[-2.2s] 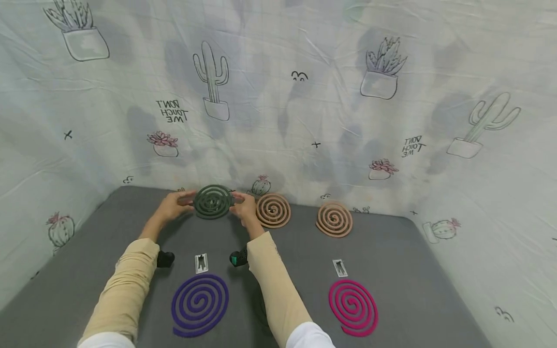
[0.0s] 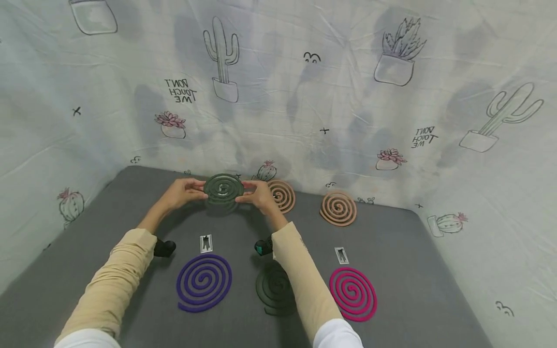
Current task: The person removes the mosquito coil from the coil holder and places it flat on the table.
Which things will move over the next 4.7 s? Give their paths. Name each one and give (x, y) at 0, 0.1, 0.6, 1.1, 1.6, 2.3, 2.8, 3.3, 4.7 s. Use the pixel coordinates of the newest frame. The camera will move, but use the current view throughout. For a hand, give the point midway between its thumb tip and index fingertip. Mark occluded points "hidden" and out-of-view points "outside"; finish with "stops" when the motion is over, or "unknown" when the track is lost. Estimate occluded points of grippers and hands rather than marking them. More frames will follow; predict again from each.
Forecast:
dark green mosquito coil: (224, 189) (224, 191) (222, 195) (220, 204) (221, 208) (220, 209) stops
left hand: (202, 190) (202, 191) (199, 197) (197, 204) (200, 205) (198, 207) (199, 209) stops
right hand: (234, 191) (234, 193) (233, 199) (231, 208) (233, 212) (232, 212) stops

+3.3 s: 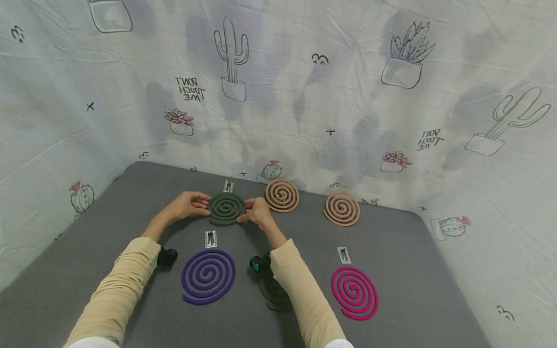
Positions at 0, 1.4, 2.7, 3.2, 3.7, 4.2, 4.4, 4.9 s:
left hand: (205, 207) (206, 209) (255, 180) (265, 188) (267, 192) stops
right hand: (237, 212) (235, 212) (298, 188) (301, 195) (296, 198) stops

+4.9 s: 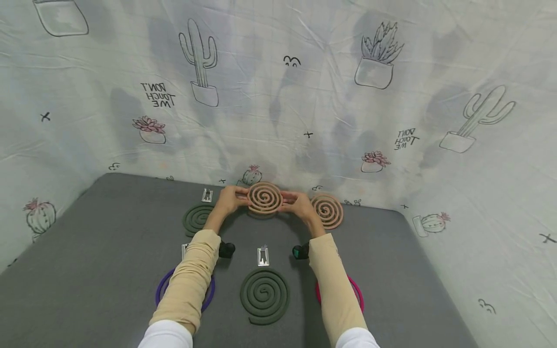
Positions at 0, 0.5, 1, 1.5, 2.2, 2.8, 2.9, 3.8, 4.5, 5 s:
tan mosquito coil: (265, 198) (267, 200) (269, 202) (268, 207) (267, 216) (266, 220) (267, 221) stops
left hand: (248, 198) (248, 200) (251, 202) (250, 208) (247, 219) (249, 220) (249, 221) stops
right hand: (275, 202) (278, 203) (282, 206) (282, 210) (281, 218) (279, 223) stops

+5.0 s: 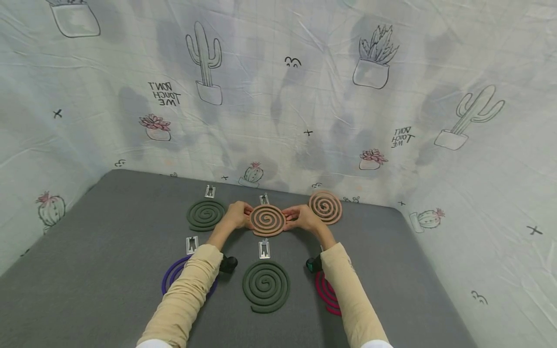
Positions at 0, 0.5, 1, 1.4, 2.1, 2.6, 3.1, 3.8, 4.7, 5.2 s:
tan mosquito coil: (325, 207) (325, 207) (325, 207) (325, 207) (325, 207) (322, 207) (323, 204) (325, 201) (327, 210) (325, 220)
left hand: (249, 221) (249, 220) (249, 212) (266, 201) (313, 194) (305, 197) (308, 201) (310, 199) (312, 211) (309, 219)
right hand: (279, 222) (280, 222) (287, 216) (323, 209) (346, 216) (338, 208) (335, 209) (338, 206) (340, 215) (338, 224)

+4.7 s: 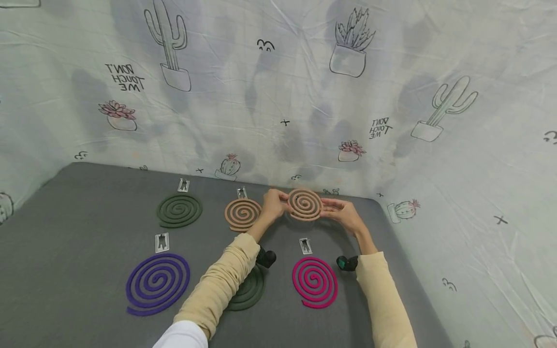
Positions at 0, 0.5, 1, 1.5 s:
tan mosquito coil: (305, 204) (303, 214) stops
left hand: (290, 204) (287, 213) stops
right hand: (319, 209) (317, 217) (316, 221) (314, 221)

